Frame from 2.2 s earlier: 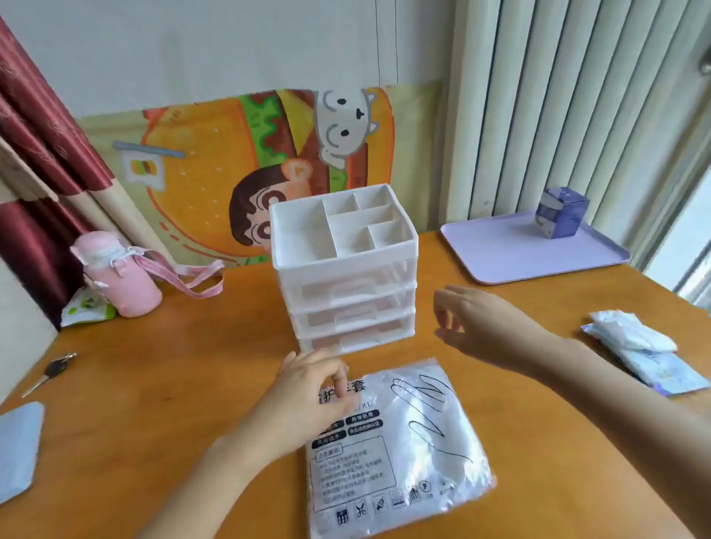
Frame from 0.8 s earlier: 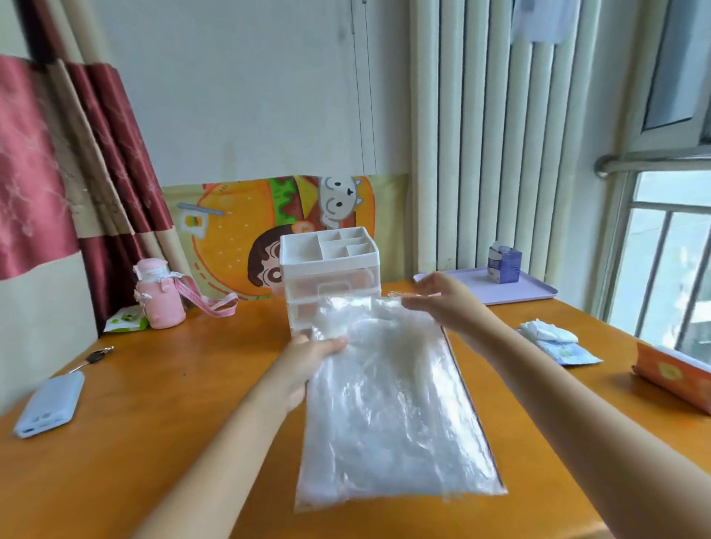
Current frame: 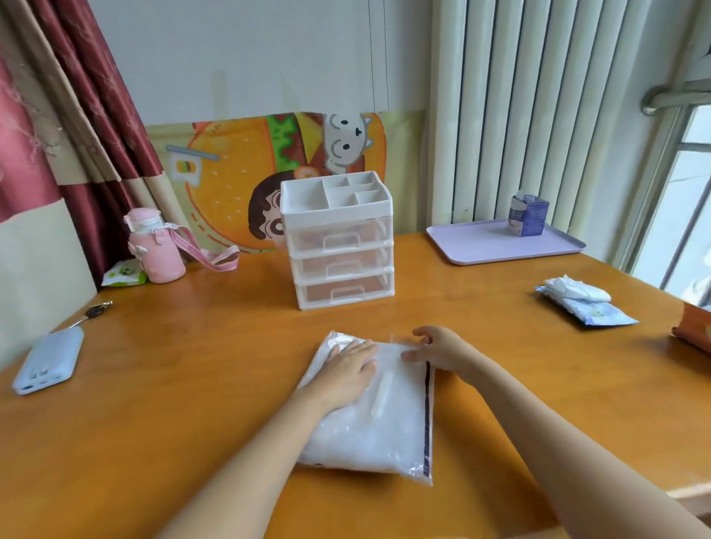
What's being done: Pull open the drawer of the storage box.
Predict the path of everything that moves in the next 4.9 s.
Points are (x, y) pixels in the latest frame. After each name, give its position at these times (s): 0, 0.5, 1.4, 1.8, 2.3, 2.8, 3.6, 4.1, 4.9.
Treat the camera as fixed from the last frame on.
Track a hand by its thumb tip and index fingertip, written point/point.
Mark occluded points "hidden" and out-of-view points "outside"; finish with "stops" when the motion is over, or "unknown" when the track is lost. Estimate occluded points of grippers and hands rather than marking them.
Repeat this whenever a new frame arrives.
clear plastic glove packaging bag: (372, 409) (359, 384) (359, 384) (348, 386) (365, 387) (381, 382) (439, 359) (448, 352) (448, 352)
left hand: (373, 357)/(379, 341) (368, 341)/(369, 325) (346, 364)/(339, 336) (356, 374)/(343, 350) (364, 379)/(351, 350) (368, 366)/(361, 347) (380, 317)/(387, 328) (353, 238)/(354, 241) (342, 239)/(351, 245)
right hand: (400, 354)/(411, 334) (399, 323)/(398, 330) (381, 369)/(354, 363) (371, 381)/(363, 387) (508, 405)/(500, 413) (451, 365)/(453, 378) (444, 321)/(443, 320) (425, 308)/(435, 308) (380, 201)/(377, 200)

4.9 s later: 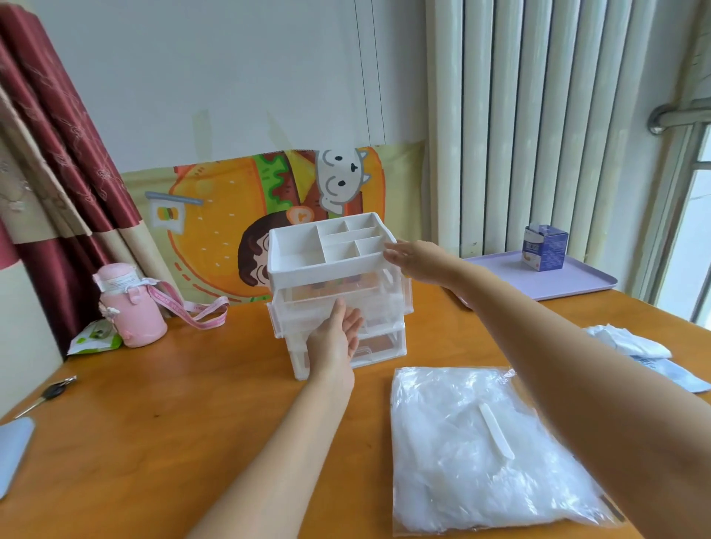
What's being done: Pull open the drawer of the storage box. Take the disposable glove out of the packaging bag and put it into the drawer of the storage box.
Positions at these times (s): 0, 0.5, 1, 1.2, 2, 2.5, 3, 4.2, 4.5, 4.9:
clear plastic drawer: (341, 306) (347, 321) (345, 333) stops
clear disposable glove: hidden hidden hidden hidden hidden (576, 427) (601, 425) (592, 360) (587, 342) (558, 308)
left hand: (343, 301)/(354, 307) (371, 343)/(371, 337) (426, 397)/(429, 395) (486, 442)/(461, 413) (472, 442)/(446, 403) (471, 439)/(442, 402) (473, 445)/(444, 405) (560, 304)/(568, 309) (540, 288)/(539, 308) (475, 293)/(480, 309)
right hand: (386, 251)/(381, 248) (396, 245)/(387, 252) (522, 380)/(553, 397) (538, 415)/(580, 434) (551, 456)/(520, 440) (559, 419)/(564, 424) (603, 391)/(597, 391) (597, 453)/(597, 461) (628, 429)/(616, 339) (597, 330)/(572, 328)

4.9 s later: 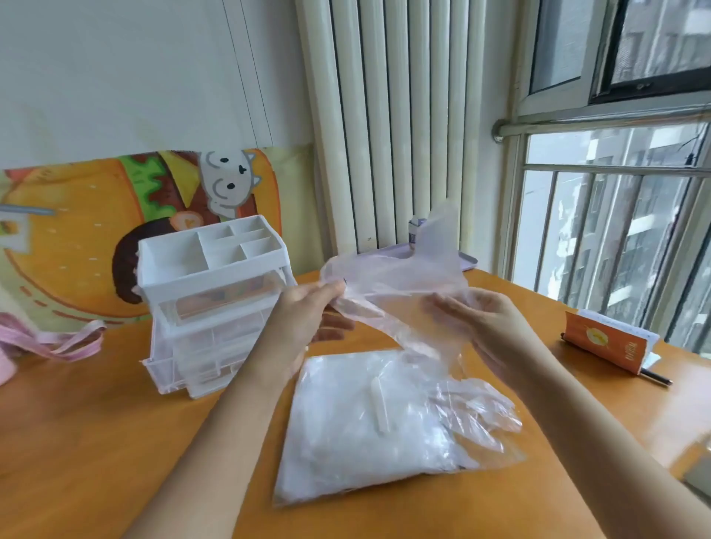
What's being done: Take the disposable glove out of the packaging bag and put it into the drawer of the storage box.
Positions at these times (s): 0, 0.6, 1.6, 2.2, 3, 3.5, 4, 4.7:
clear plastic drawer: (217, 345) (217, 345) (217, 345) (217, 345) (217, 345) (237, 336) (215, 372) (224, 350)
clear disposable glove: (405, 287) outside (178, 317) (207, 312) (205, 325) (193, 353) stops
left hand: (344, 282)/(350, 296) (221, 288)/(240, 263) (160, 283)/(161, 264) (244, 333)/(241, 315) (211, 347)/(224, 307) (225, 351)/(224, 359) (206, 389)/(219, 388) (229, 364)/(243, 359)
right hand: (431, 300)/(419, 302) (253, 295)/(264, 296) (274, 284)/(278, 289) (277, 268)/(272, 261) (265, 338)/(257, 301) (312, 278)/(335, 294) (336, 414)/(340, 377) (295, 343)/(295, 305)

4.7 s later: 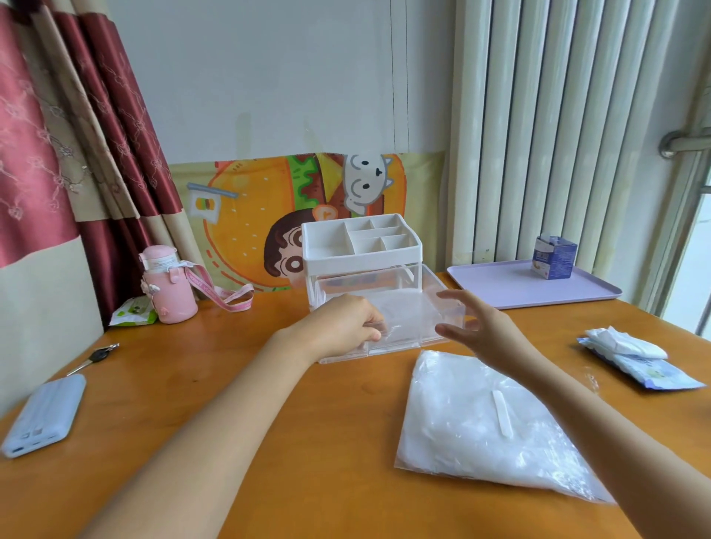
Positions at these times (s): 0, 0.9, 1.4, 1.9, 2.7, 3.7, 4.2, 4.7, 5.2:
clear plastic glove packaging bag: (500, 426) (500, 426) (500, 426) (500, 426) (500, 426) (500, 426) (493, 441) (501, 449) (509, 453)
white storage box: (363, 286) (363, 286) (362, 284) (362, 283) (331, 323) (327, 338) stops
clear plastic drawer: (387, 318) (383, 299) (381, 293) (322, 390) stops
clear disposable glove: hidden hidden hidden hidden hidden (603, 433) (596, 438) (612, 362) (692, 528)
left hand: (376, 334)/(385, 333) (365, 312)/(373, 312) (366, 309)/(367, 311) (321, 256)/(310, 266) (260, 305)/(268, 302) (519, 457)/(512, 416) (517, 472)/(485, 413) (531, 448)/(495, 411) (647, 432)/(546, 341)
right hand: (433, 329)/(435, 295) (449, 265)/(439, 272) (413, 264)/(406, 260) (412, 265)/(408, 263) (392, 299)/(391, 304) (537, 484)/(512, 430) (582, 409)/(584, 408) (594, 332)/(597, 345) (620, 359)/(610, 353)

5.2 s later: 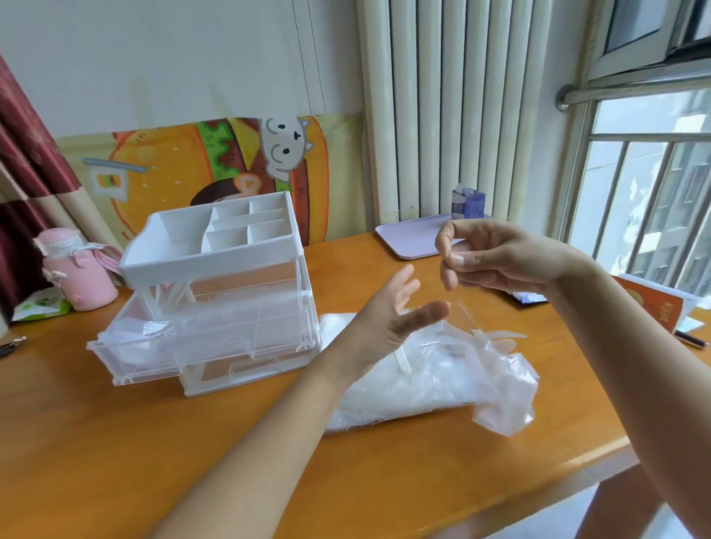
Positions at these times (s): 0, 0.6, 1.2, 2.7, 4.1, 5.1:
clear disposable glove: (502, 383) (524, 385) (363, 261) (168, 249) (222, 318) (245, 316)
left hand: (457, 312)/(419, 265) (497, 350)/(495, 351) (336, 249)/(333, 257) (162, 212)/(172, 216) (213, 287)/(206, 281) (225, 331)/(241, 302)
right hand: (446, 261)/(445, 260) (459, 308)/(456, 333) (402, 260)/(405, 260) (145, 180)/(162, 186) (266, 291)/(258, 300) (253, 321)/(241, 304)

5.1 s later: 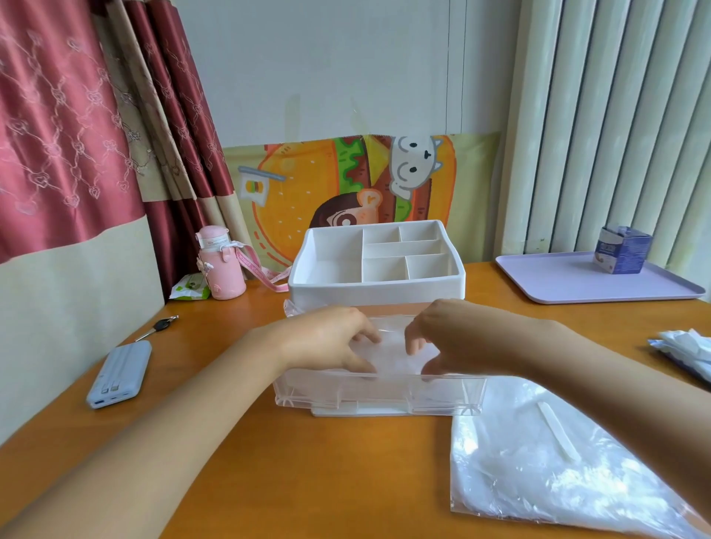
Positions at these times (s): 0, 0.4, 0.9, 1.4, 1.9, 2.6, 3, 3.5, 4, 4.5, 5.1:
clear disposable glove: (387, 350) (391, 351) (389, 350) (385, 351) (348, 350) stops
clear disposable glove: hidden hidden hidden hidden outside (668, 460) (654, 440) (661, 435) outside outside (434, 429)
left hand: (377, 368)/(388, 336) (397, 377)/(403, 320) (379, 356)/(365, 327) (390, 335)/(382, 329) (570, 375)/(524, 410) (605, 478)/(561, 409) (601, 476)/(557, 406) (599, 475)/(548, 404) (685, 402)/(599, 309) (538, 291)/(550, 303) (456, 261)/(427, 283)
right hand: (410, 366)/(393, 341) (420, 390)/(395, 349) (439, 376)/(400, 331) (434, 336)/(384, 322) (553, 320)/(623, 355) (634, 435)/(637, 438) (624, 415)/(619, 396) (640, 387)/(637, 399) (624, 346)/(631, 349) (617, 292)/(632, 304) (418, 295)/(432, 302)

